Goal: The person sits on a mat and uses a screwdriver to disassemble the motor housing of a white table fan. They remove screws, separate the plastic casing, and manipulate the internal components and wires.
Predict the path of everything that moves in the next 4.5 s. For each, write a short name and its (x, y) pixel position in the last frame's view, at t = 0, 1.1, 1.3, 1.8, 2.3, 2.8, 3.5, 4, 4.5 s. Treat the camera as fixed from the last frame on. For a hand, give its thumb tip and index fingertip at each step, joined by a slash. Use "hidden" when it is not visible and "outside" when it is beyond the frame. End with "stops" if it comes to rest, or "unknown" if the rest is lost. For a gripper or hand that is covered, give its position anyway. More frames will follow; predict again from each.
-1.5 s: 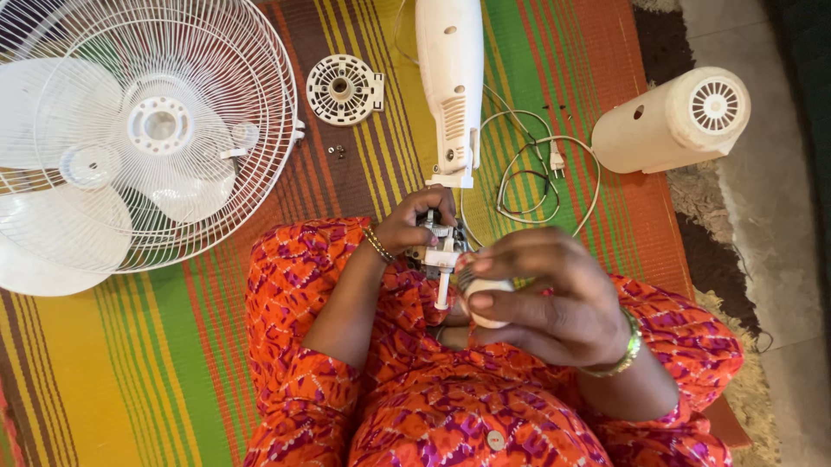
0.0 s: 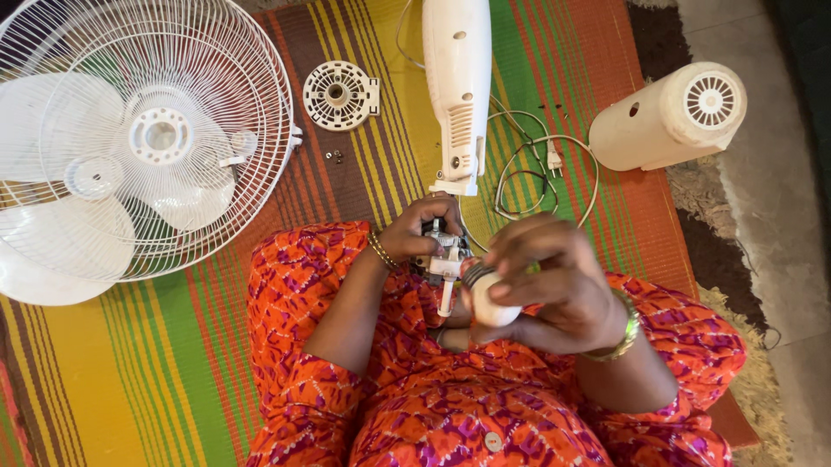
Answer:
red and black screwdriver with white cap: (483, 288) (490, 270) (478, 351) (452, 337) (425, 321) (413, 294) (367, 291) (359, 296) hidden
fan motor assembly with white stand: (447, 254) (445, 253) (441, 254) (433, 253) (421, 246) (409, 245) (410, 241) (425, 193) (412, 223)
left hand: (443, 251)/(452, 235) (438, 246)/(449, 232) (436, 247)/(446, 234) (428, 242)/(438, 227) (418, 240)/(428, 223) (421, 228)/(428, 216) (423, 226)/(421, 220) (424, 223)/(420, 224) (426, 239)/(423, 229)
right hand: (474, 339)/(495, 297) (479, 350)/(475, 330) (487, 399)/(469, 375) (469, 380)/(438, 359) (403, 354)/(426, 308) (428, 365)/(406, 314) (381, 326)/(416, 281) (383, 336)/(372, 302) (387, 397)/(383, 329)

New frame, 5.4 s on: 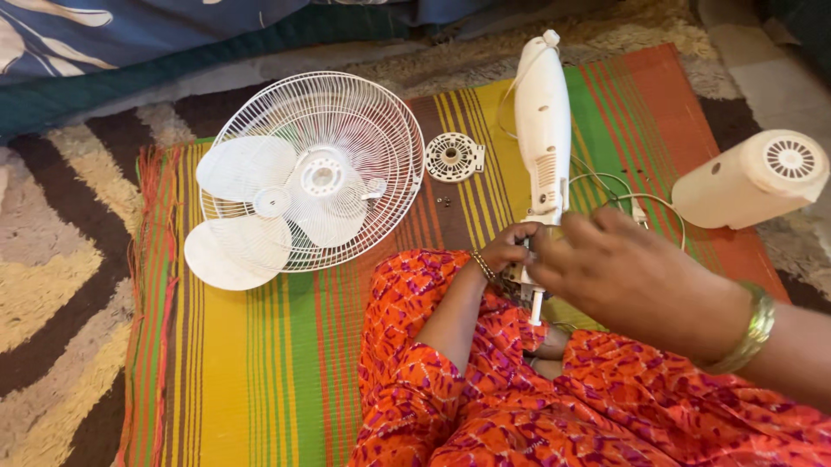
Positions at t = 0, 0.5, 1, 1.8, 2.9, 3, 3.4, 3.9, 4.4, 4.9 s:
red and black screwdriver with white cap: hidden hidden hidden hidden (654, 191) (642, 199) (608, 204) stops
fan motor assembly with white stand: (530, 270) (537, 270) (525, 270) (523, 264) (534, 269) (538, 271) (539, 267) (548, 270) stops
left hand: (531, 258)/(546, 242) (529, 263)/(536, 255) (525, 256)/(536, 245) (521, 257)/(529, 245) (522, 263)/(534, 254) (524, 262)/(538, 254) (528, 257)/(539, 250) (538, 263)/(549, 255) stops
right hand: (578, 288)/(542, 261) (559, 280)/(619, 272) (586, 299)/(572, 279) (585, 281)/(558, 249) (692, 202)/(700, 200) (672, 210)/(682, 206) (586, 254)/(587, 247) (572, 274)/(566, 268) stops

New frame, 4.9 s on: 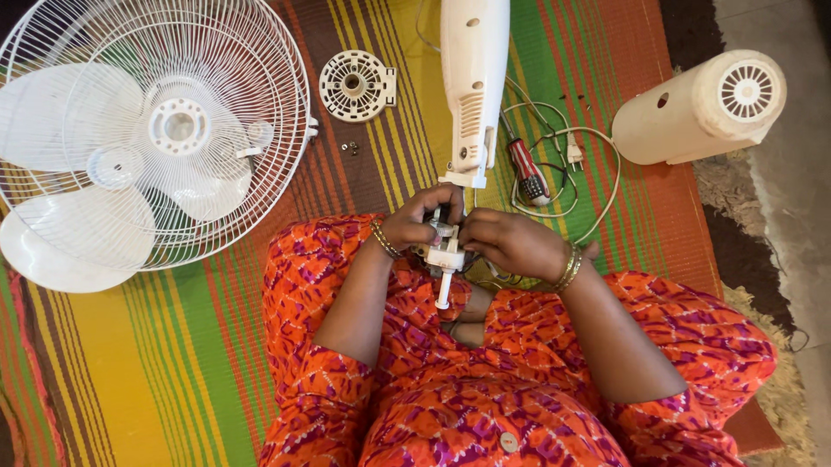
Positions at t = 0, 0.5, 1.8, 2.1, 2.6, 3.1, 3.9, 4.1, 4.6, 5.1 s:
red and black screwdriver with white cap: (519, 154) (519, 154) (564, 327) (553, 275) (536, 234) (536, 252) (481, 289) (493, 279) (499, 287) (506, 295)
fan motor assembly with white stand: (445, 248) (449, 223) (457, 234) (455, 220) (454, 228) (453, 230) (453, 234) (460, 235) stops
left hand: (433, 241)/(450, 220) (468, 244)/(439, 190) (472, 254)/(443, 196) (475, 240)/(449, 194) (469, 245)/(449, 211) (467, 245)/(442, 209) (487, 239)/(457, 203) (485, 246)/(459, 209) (500, 258)/(464, 210) (495, 248)/(460, 208)
right hand: (471, 253)/(465, 245) (472, 225)/(470, 220) (591, 286)/(661, 259) (571, 239)/(631, 196) (550, 221)/(593, 176) (552, 247)/(594, 202) (497, 300)/(463, 285) (476, 313)/(478, 271) (469, 301)/(491, 256) (501, 309)/(498, 289)

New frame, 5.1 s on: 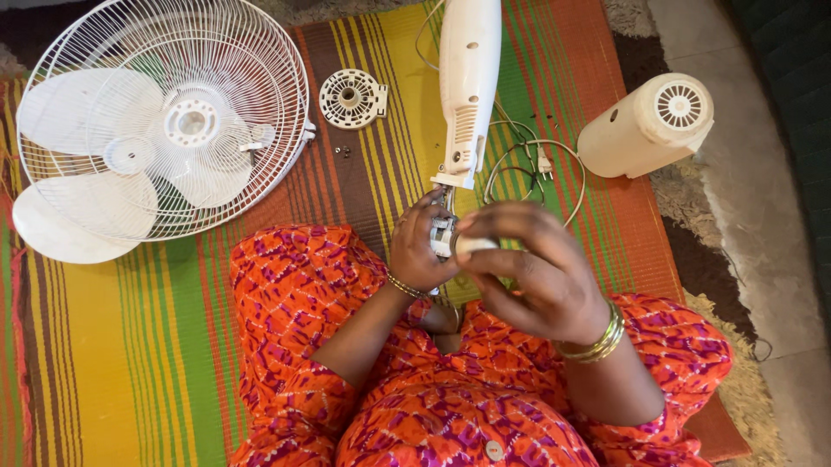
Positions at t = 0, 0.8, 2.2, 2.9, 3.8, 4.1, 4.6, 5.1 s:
red and black screwdriver with white cap: (473, 248) (475, 244) (495, 241) (525, 282) (565, 219) (552, 148) (498, 177) (480, 175)
fan motor assembly with white stand: (443, 235) (443, 233) (438, 228) (442, 233) (442, 230) (427, 222) stops
left hand: (473, 250)/(443, 212) (474, 258)/(442, 211) (471, 249)/(439, 204) (469, 247)/(440, 203) (455, 249)/(440, 211) (437, 243)/(422, 195) (431, 244)/(418, 182) (435, 242)/(421, 182)
right hand: (471, 274)/(468, 255) (438, 268)/(462, 223) (454, 267)/(460, 248) (481, 282)/(512, 264) (552, 225)/(605, 208) (522, 161)/(544, 165) (473, 217)/(474, 215) (443, 217)/(449, 212)

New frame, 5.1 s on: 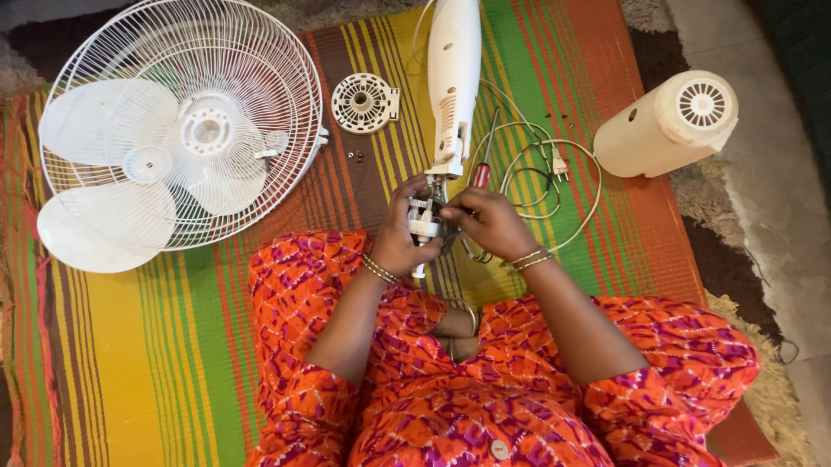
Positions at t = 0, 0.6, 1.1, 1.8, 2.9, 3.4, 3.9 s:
red and black screwdriver with white cap: (482, 173) (482, 173) (482, 173) (482, 173) (566, 236) (521, 234) (516, 235)
fan motor assembly with white stand: (426, 218) (429, 222) (432, 225) (438, 225) (442, 226) stops
left hand: (438, 241)/(422, 181) (440, 244)/(428, 187) (444, 248)/(433, 190) (445, 249)/(442, 199) (450, 250)/(445, 193) stops
right hand: (444, 216)/(451, 211) (445, 227)/(450, 220) (463, 241)/(444, 219) (482, 238)/(477, 199) (639, 257)/(645, 228) (549, 238)/(570, 209) (545, 239)/(561, 211)

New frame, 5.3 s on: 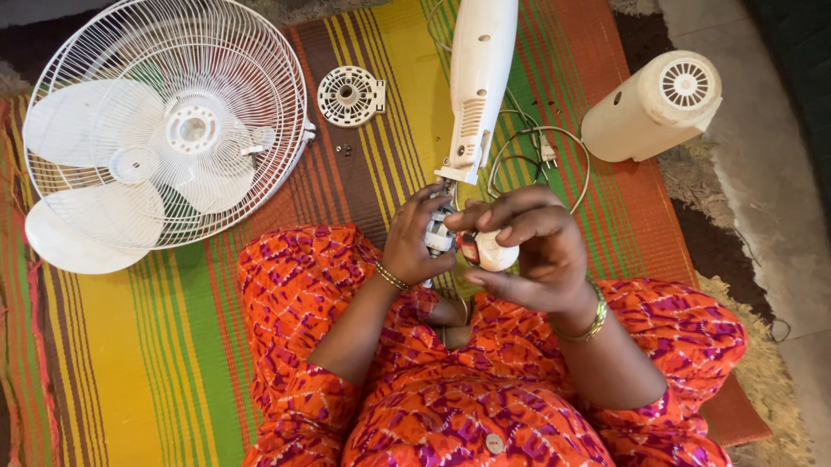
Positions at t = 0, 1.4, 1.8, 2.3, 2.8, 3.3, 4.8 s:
red and black screwdriver with white cap: (483, 248) (481, 215) (487, 235) (484, 246) (474, 236) (508, 261) (568, 127)
right hand: (470, 281)/(499, 237) (452, 243)/(477, 189) (470, 281)/(498, 262) (468, 286)/(476, 238) (460, 266)/(449, 228) (493, 282)/(491, 253) (612, 145)/(611, 153)

